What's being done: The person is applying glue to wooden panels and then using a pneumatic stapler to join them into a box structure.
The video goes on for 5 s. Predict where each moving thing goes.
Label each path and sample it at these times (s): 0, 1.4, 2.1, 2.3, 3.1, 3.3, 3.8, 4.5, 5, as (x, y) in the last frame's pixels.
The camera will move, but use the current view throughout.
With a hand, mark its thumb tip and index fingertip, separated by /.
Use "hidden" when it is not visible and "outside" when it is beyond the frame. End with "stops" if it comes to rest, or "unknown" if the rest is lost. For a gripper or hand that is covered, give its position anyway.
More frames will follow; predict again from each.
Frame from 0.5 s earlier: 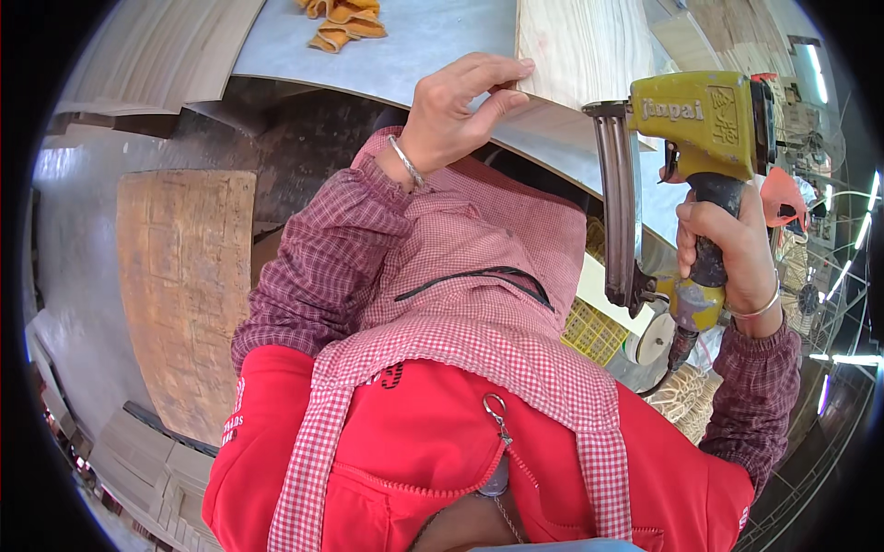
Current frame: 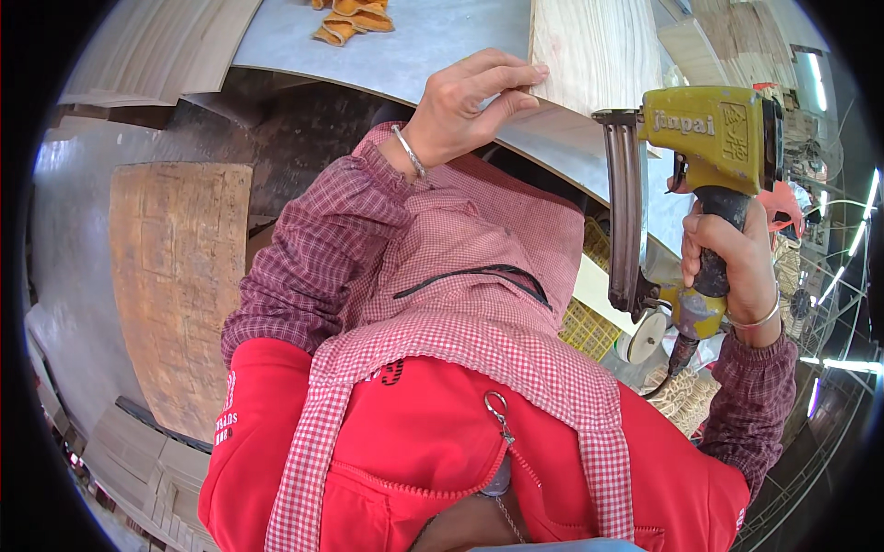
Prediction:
yellow pneumatic stapler: (698, 186) (685, 159) (719, 169) (730, 198) (701, 226) (702, 230) (705, 231) (717, 240) (717, 240)
long wooden panel with attached end piece: (591, 58) (608, 35) (616, 46) (601, 67) outside outside outside (582, 150) (626, 133)
left hand: (523, 99)/(543, 78) (491, 85)/(563, 80) (504, 86)/(573, 77) (489, 84)/(555, 74) (413, 72)/(430, 51) (427, 8)/(433, 8) outside/(408, 5) outside outside
right hand: (692, 222)/(690, 224) (684, 214)/(682, 223) (710, 208)/(702, 218) (724, 223)/(718, 233) (688, 245)/(694, 246) (682, 232)/(695, 241) (685, 229)/(707, 230) (761, 223)/(806, 199) (698, 210)/(692, 225)

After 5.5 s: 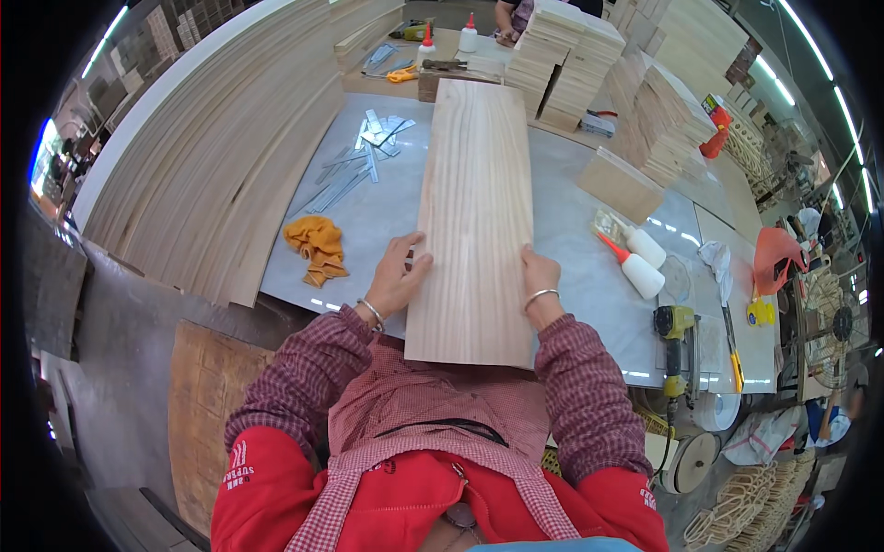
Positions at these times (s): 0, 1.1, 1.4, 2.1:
long wooden panel with attached end piece: (475, 221) (453, 184) (453, 184) (456, 227)
small rectangular wooden panel: (617, 188) (617, 188) (616, 188) (600, 312)
left hand: (427, 258)/(421, 238) (582, 195)/(570, 181) (589, 195)/(580, 182) (415, 285)/(401, 256)
right hand: (527, 247)/(522, 271) (641, 218)/(650, 215) (640, 216)/(647, 215) (644, 331)/(642, 331)

